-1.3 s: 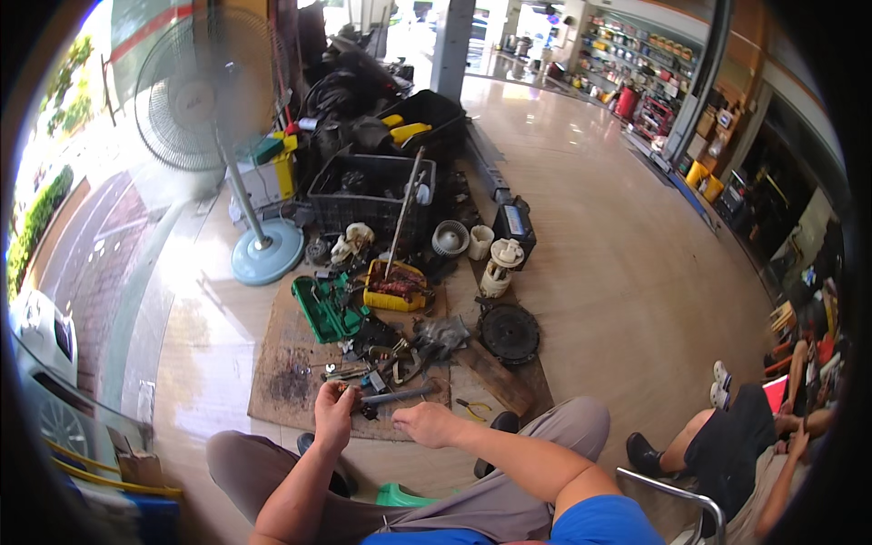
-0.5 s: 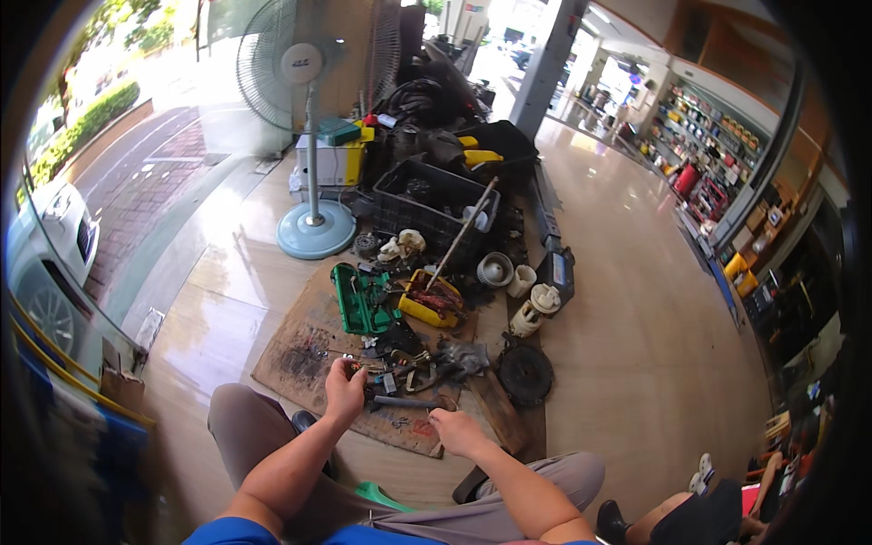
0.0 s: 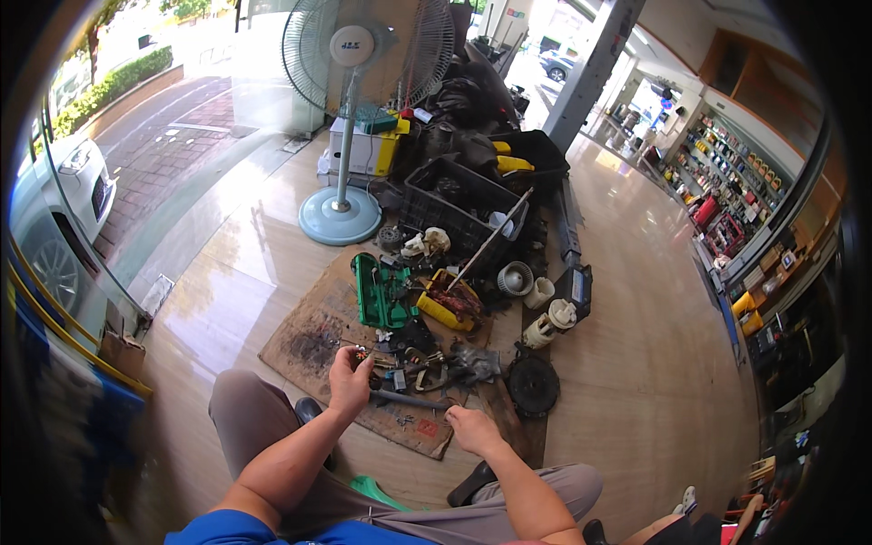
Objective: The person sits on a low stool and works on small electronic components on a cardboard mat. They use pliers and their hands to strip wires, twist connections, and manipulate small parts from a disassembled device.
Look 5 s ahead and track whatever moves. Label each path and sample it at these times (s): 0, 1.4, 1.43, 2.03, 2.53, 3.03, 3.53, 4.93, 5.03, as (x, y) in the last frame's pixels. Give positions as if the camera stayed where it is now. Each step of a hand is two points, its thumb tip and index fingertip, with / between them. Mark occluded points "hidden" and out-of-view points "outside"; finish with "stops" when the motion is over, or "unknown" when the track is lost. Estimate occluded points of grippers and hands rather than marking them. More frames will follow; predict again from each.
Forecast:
small motor armature with black end cap: (358, 356) (412, 412) (412, 413) (410, 409) (416, 424) (400, 398) (402, 387) (398, 382) (402, 395)
thin copper wire: (439, 407) hidden hidden hidden (433, 416) (430, 420) (469, 407) (524, 387) (527, 386)
left hand: (370, 359)/(362, 351) (416, 418)/(409, 404) (416, 418)/(409, 405) (419, 419)/(409, 406) (419, 434)/(421, 422) (401, 387)/(401, 381) (407, 398)/(402, 386) (395, 398)/(396, 388) (399, 409)/(402, 399)
right hand: (449, 417)/(450, 416) (414, 430)/(417, 403) (414, 430)/(417, 403) (423, 423)/(422, 408) (439, 418)/(441, 417) (437, 428)/(436, 426) (478, 412)/(477, 408) (534, 385)/(535, 384) (540, 384)/(541, 383)

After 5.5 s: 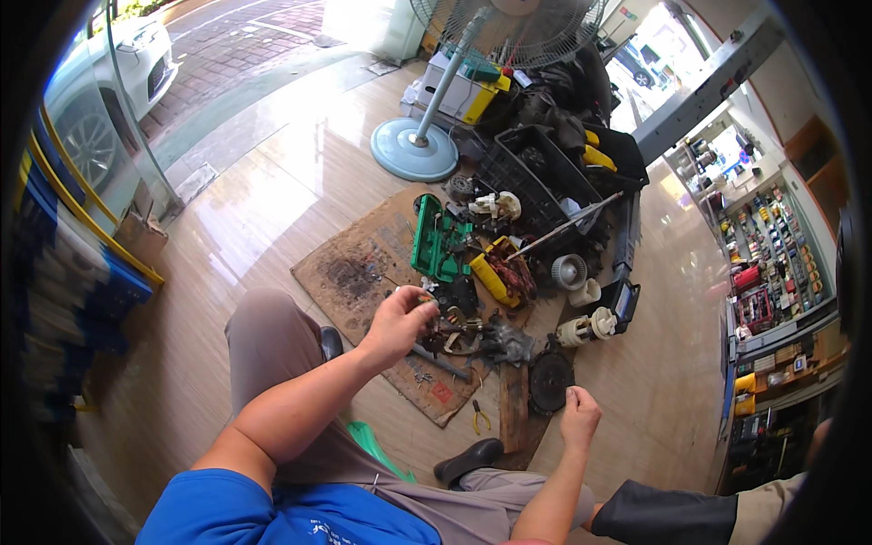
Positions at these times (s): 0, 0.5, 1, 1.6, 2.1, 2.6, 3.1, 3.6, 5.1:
small motor armature with black end cap: (429, 313) (418, 307) (442, 335) (428, 322) (450, 389) (449, 361) (451, 362) (420, 329) (434, 358)
thin copper wire: (561, 388) (587, 386) (615, 399) hidden hidden (479, 388) (502, 383) (508, 388) (602, 388)
left hand: (435, 307)/(433, 301) (423, 316)/(423, 300) (442, 342)/(449, 332) (421, 298)/(431, 305) (459, 362)/(461, 364) (453, 375)/(452, 355) (448, 352)/(457, 344) (431, 334)/(427, 321) (433, 358)/(446, 349)
right hand: (572, 390)/(572, 390) (596, 392)/(597, 389) (622, 405)/(625, 403) (587, 407)/(597, 399) (459, 400)/(467, 369) (487, 395)/(488, 392) (512, 391)/(512, 392) (517, 396)/(517, 393) (611, 396)/(611, 394)

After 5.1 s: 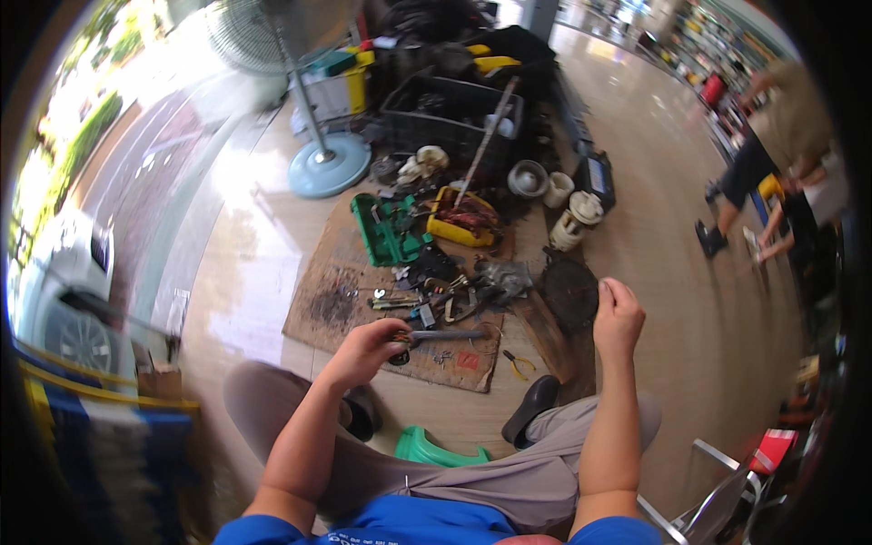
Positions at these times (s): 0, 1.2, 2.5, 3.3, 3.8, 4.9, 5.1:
small motor armature with black end cap: (401, 343) (430, 355) (427, 346) (388, 320) (413, 339) (385, 320) (371, 302)
thin copper wire: (591, 281) hidden (460, 357) (483, 354) (541, 300) (587, 289) (575, 295)
left hand: (399, 344)/(407, 330) (427, 352)/(424, 335) (431, 358)/(430, 337) (396, 321)/(386, 308) (403, 331)/(413, 314) (362, 306)/(374, 293) (342, 293)/(351, 287)
right hand: (606, 284)/(606, 282) (456, 373)/(464, 324) (466, 358)/(466, 355) (495, 360)/(491, 356) (552, 298)/(555, 295) (607, 284)/(610, 282) (597, 289)/(600, 287)

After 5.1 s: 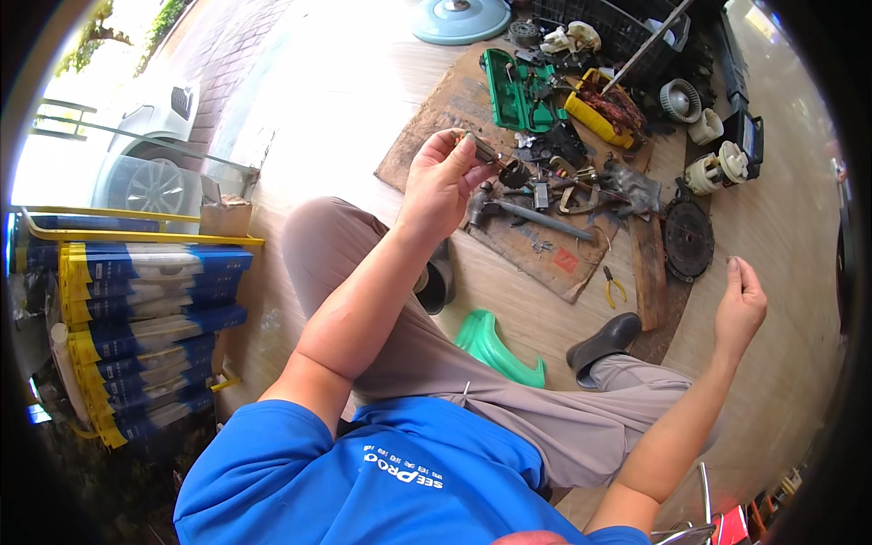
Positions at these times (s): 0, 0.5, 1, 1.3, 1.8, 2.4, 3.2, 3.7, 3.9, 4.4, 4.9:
small motor armature with black end cap: (495, 158) (497, 177) (474, 150) (494, 170) (545, 237) (545, 240) (513, 186) (532, 216) (499, 170) (470, 160) (502, 174)
thin copper wire: (715, 251) (751, 261) (744, 272) (601, 240) (601, 240) (612, 240) (638, 276) (691, 243) (676, 245) (688, 250) (742, 252)
left hand: (461, 137)/(473, 133) (499, 183)/(506, 164) (441, 124)/(459, 126) (472, 146)/(480, 146) (534, 230)/(537, 205) (539, 248)/(550, 225) (514, 198)/(514, 173) (511, 197)/(530, 182) (473, 150)/(489, 149) (477, 153)/(473, 147) (502, 184)/(503, 160)
right hand: (737, 258)/(738, 257) (776, 276)/(777, 276) (760, 282)/(763, 282) (696, 256)/(712, 235) (566, 268)/(563, 231) (636, 246)/(638, 242) (655, 289)/(652, 284) (708, 249)/(706, 247) (692, 252)/(691, 252) (704, 260)/(704, 255) (755, 267)/(753, 257)

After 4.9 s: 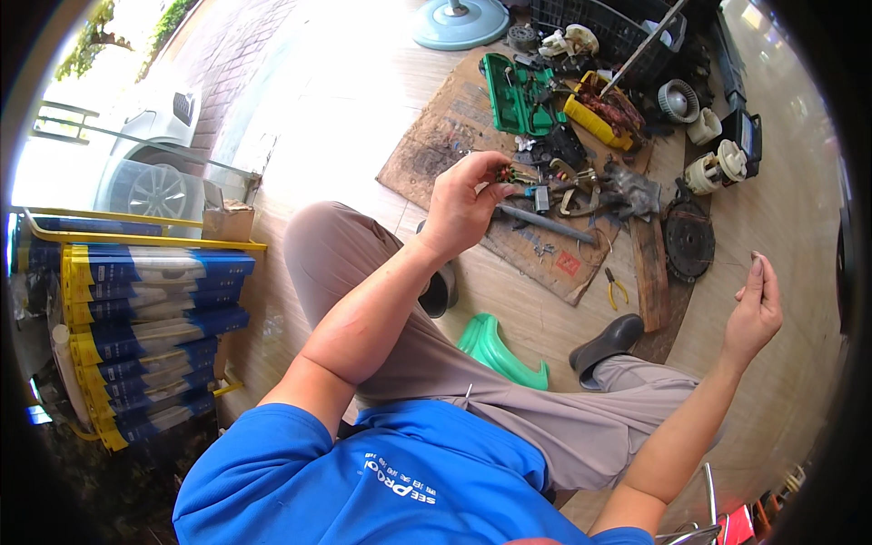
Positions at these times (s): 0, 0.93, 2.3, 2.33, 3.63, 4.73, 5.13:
small motor armature with black end cap: (503, 174) (488, 239) (489, 260) stops
thin copper wire: (743, 249) (762, 246) (604, 264) (603, 264) (552, 160) (590, 255) (586, 247)
left hand: (503, 186)/(504, 161) (505, 226)/(491, 226) (532, 145)/(563, 157) (522, 125)/(547, 136) (529, 123)/(553, 161) (592, 253)/(604, 246) (578, 250)/(579, 247)
right hand: (756, 263)/(754, 254) (763, 261)/(766, 257) (624, 298)/(626, 287) (626, 298)/(628, 288) (594, 260)/(596, 264) (589, 280)/(584, 275) (603, 263)/(599, 258)

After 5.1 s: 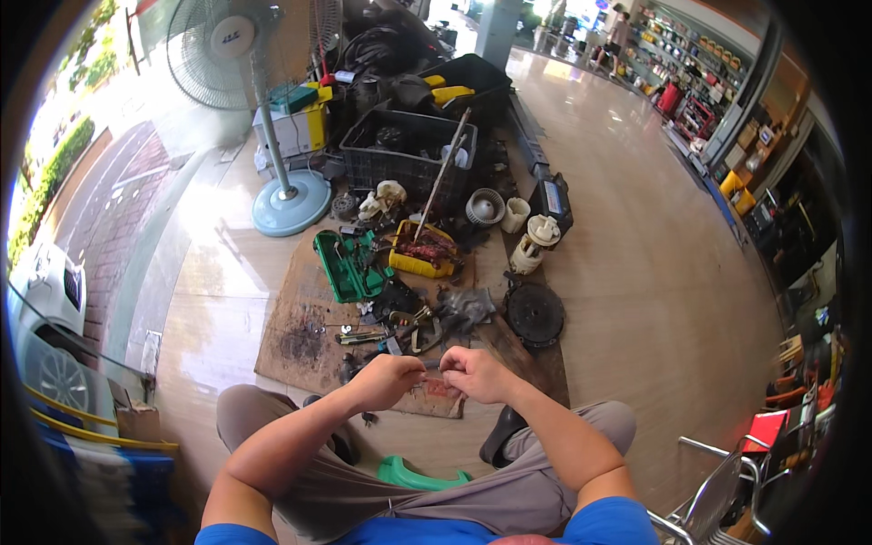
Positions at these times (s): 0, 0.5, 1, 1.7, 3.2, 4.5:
thin copper wire: (432, 372) (438, 353) (445, 348) (434, 354) (440, 359) (440, 362)
left hand: (421, 378)/(423, 375) (433, 360)/(436, 369) (431, 358)/(434, 372) (438, 356)/(433, 370) (440, 365)/(435, 382) (438, 368)/(437, 386)
right hand: (446, 378)/(442, 375) (447, 357)/(439, 351) (460, 344)/(457, 345) (444, 356)/(438, 354) stops

